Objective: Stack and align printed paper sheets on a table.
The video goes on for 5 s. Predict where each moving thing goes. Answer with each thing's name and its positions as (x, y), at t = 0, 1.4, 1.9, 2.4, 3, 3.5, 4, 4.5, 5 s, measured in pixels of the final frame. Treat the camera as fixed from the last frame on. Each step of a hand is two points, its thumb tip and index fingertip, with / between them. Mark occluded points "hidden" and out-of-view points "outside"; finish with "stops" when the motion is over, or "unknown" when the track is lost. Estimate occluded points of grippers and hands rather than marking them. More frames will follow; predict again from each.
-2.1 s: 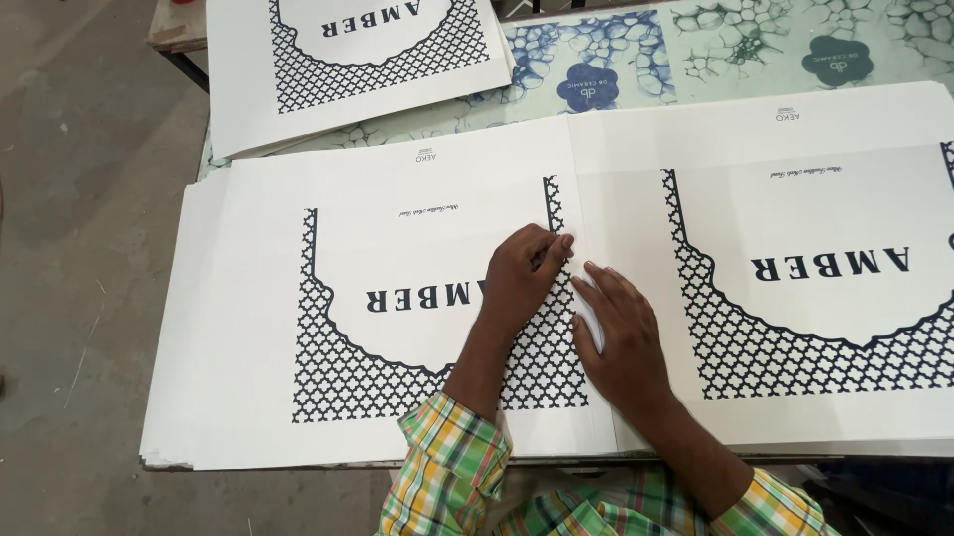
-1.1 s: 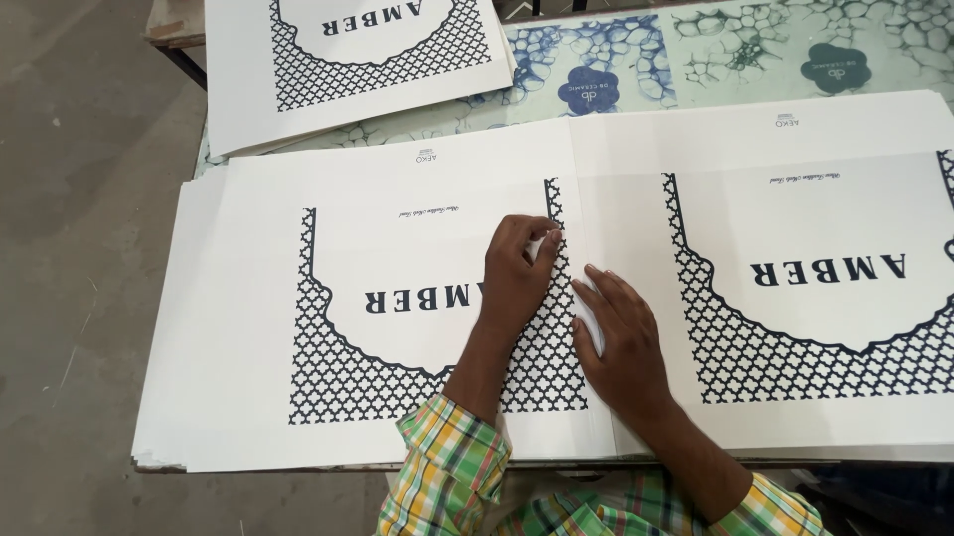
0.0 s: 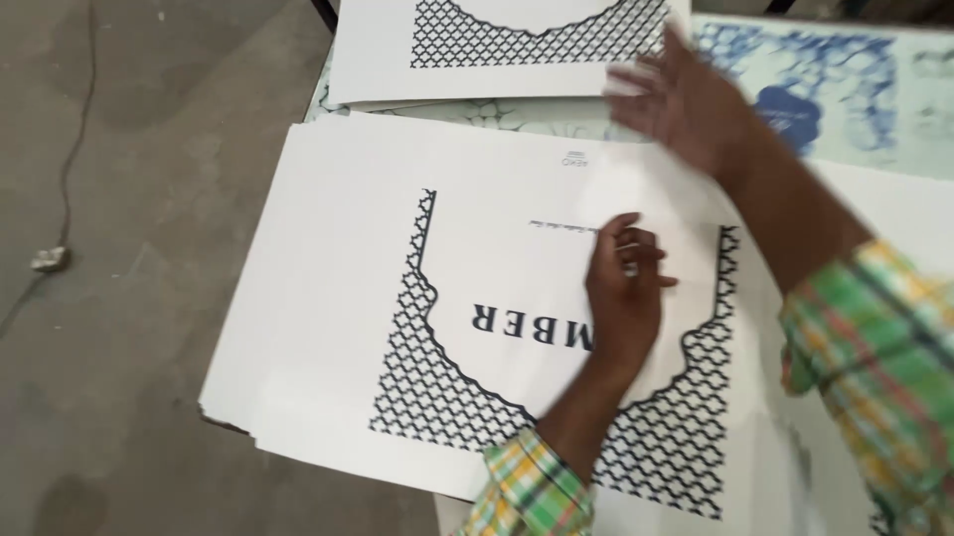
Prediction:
white AMBER printed sheet: (514, 30) hidden hidden hidden outside outside outside outside outside
left hand: (650, 241)/(643, 219) (698, 271)/(705, 271) (710, 273)/(714, 270) (720, 277)/(734, 245) (737, 281)/(742, 217) (735, 300)/(736, 241) (725, 307)/(730, 250) stops

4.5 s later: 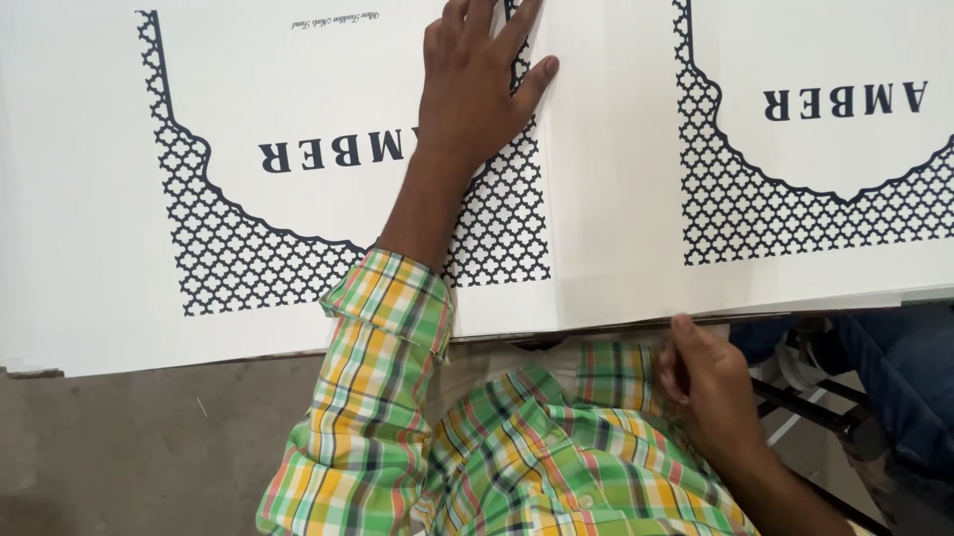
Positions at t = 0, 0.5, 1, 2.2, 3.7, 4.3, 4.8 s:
white AMBER printed sheet: (805, 116) (806, 114) (807, 103) (821, 78) (844, 72) stops
left hand: (549, 65)/outside (546, 59)/outside (551, 60)/outside outside (552, 220)/(543, 150) (569, 292)/(524, 223) (567, 288)/(523, 219)
right hand: (681, 337)/(671, 359) (571, 334)/(568, 293) (570, 335)/(570, 296) (568, 330)/(567, 288) (579, 318)/(576, 280) outside (554, 224)/(589, 163)

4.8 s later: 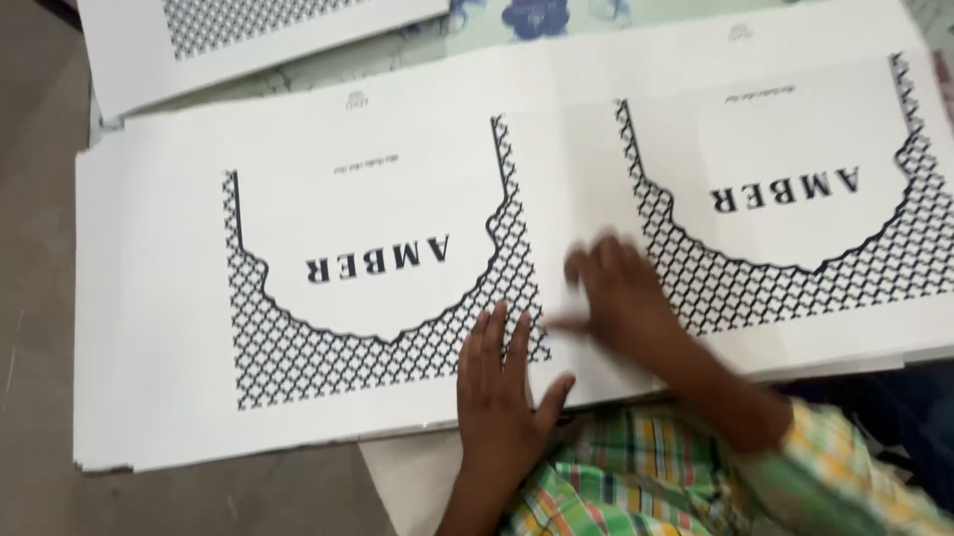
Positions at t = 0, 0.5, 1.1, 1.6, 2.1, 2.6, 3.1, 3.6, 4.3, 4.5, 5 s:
left hand: (564, 378)/(521, 318) (574, 391)/(511, 323) (571, 389)/(505, 320) (575, 391)/(504, 319) (525, 351)/(508, 311) (558, 373)/(507, 305) (558, 369)/(508, 307) (539, 333)/(513, 290) (408, 70)/(388, 30) (352, 69)/(333, 35) (293, 68)/(304, 64)
right hand: (551, 321)/(576, 269) (559, 358)/(553, 284) (522, 151)/(513, 101) (552, 301)/(540, 226) (575, 406)/(555, 310) (573, 411)/(561, 315) (568, 406)/(558, 314) (561, 311)/(578, 230) (551, 286)/(560, 232) stops

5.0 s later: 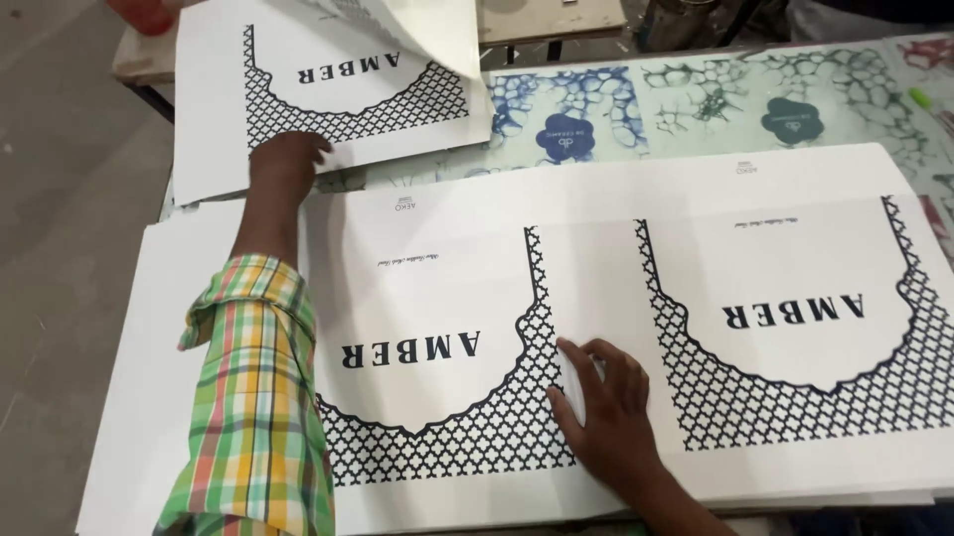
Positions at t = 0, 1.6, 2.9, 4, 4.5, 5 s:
white AMBER printed sheet: (335, 86) (364, 370) (399, 353) (379, 352) (359, 352) (366, 356)
white AMBER printed sheet: (417, 22) hidden hidden hidden (884, 372) (711, 347)
left hand: (319, 157)/(330, 153) outside (394, 113)/(395, 120) (550, 381)/(549, 327) (558, 282)/(540, 234) (542, 268)/(521, 217)
right hand: (552, 396)/(564, 342) (505, 420)/(527, 339) (500, 419)/(528, 333) unknown

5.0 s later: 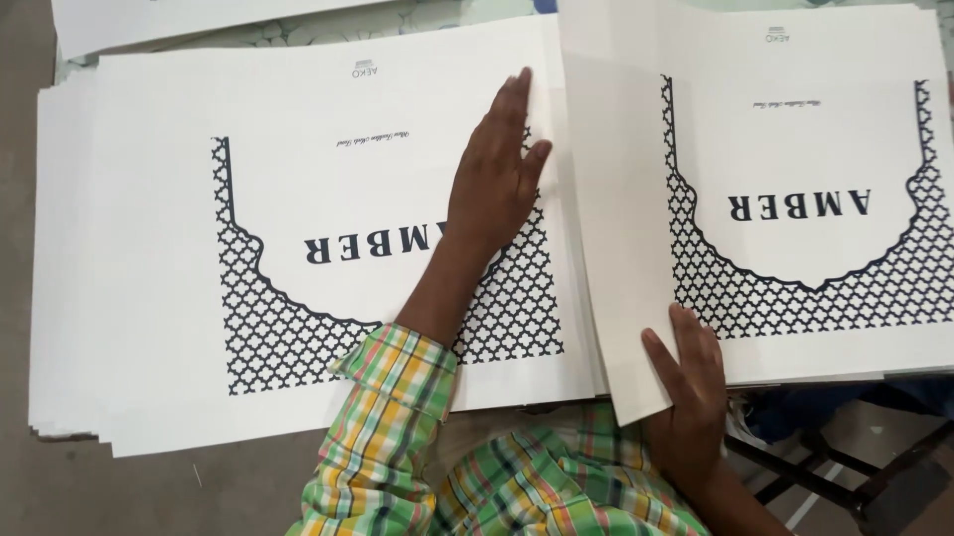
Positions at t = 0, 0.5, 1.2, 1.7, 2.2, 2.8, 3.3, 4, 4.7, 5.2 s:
white AMBER printed sheet: (350, 246) (340, 249) (342, 253) (348, 255) (346, 257) (350, 255) (341, 264) stops
white AMBER printed sheet: (775, 205) (768, 200) (763, 206) (762, 213) (759, 215) (753, 220) (749, 220) (751, 218) (758, 218) (765, 213)
left hand: (546, 139)/(522, 76) (546, 154)/(531, 103) (544, 155)/(528, 103) (544, 156)/(529, 106) (552, 159)/(532, 117) (551, 155)/(535, 135) (553, 154)/(535, 116) (547, 155)/(536, 113) (557, 124)/(536, 98) (558, 117)/(530, 101)
right hand: (644, 367)/(646, 330) (660, 366)/(637, 328) (631, 402)/(614, 373) (593, 417)/(598, 372) (589, 411)/(585, 367) (588, 411)/(583, 368) (584, 420)/(573, 369) stops

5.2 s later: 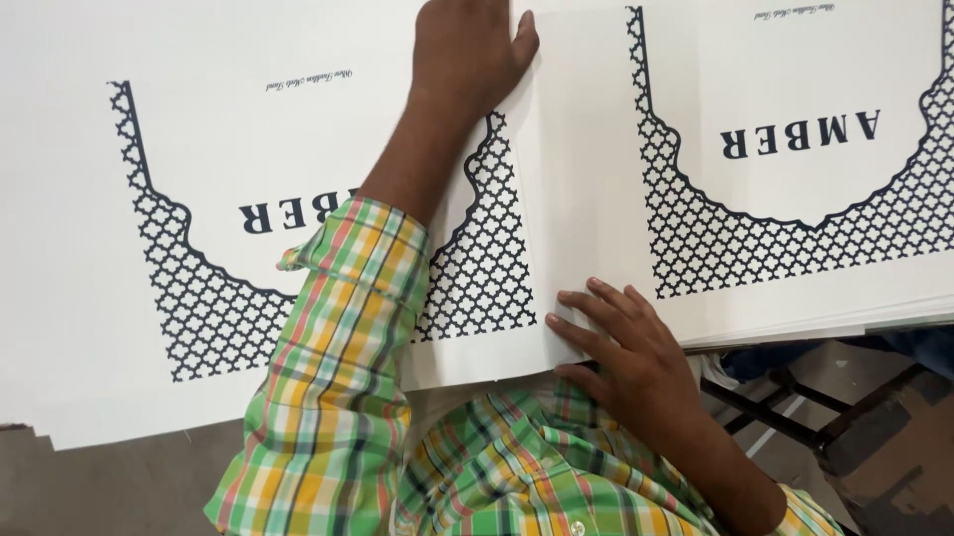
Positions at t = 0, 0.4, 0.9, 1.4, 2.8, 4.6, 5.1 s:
left hand: (534, 24)/(501, 4) (524, 236)/(515, 175) (545, 312)/(501, 241) (545, 313)/(499, 243) (504, 300)/(493, 243) (823, 489)/(798, 473) outside
right hand: (560, 371)/(551, 319) (560, 372)/(553, 323) (544, 210)/(539, 170) (552, 68)/outside (576, 369)/(538, 343) (563, 325)/(560, 319) (546, 340)/(551, 334)

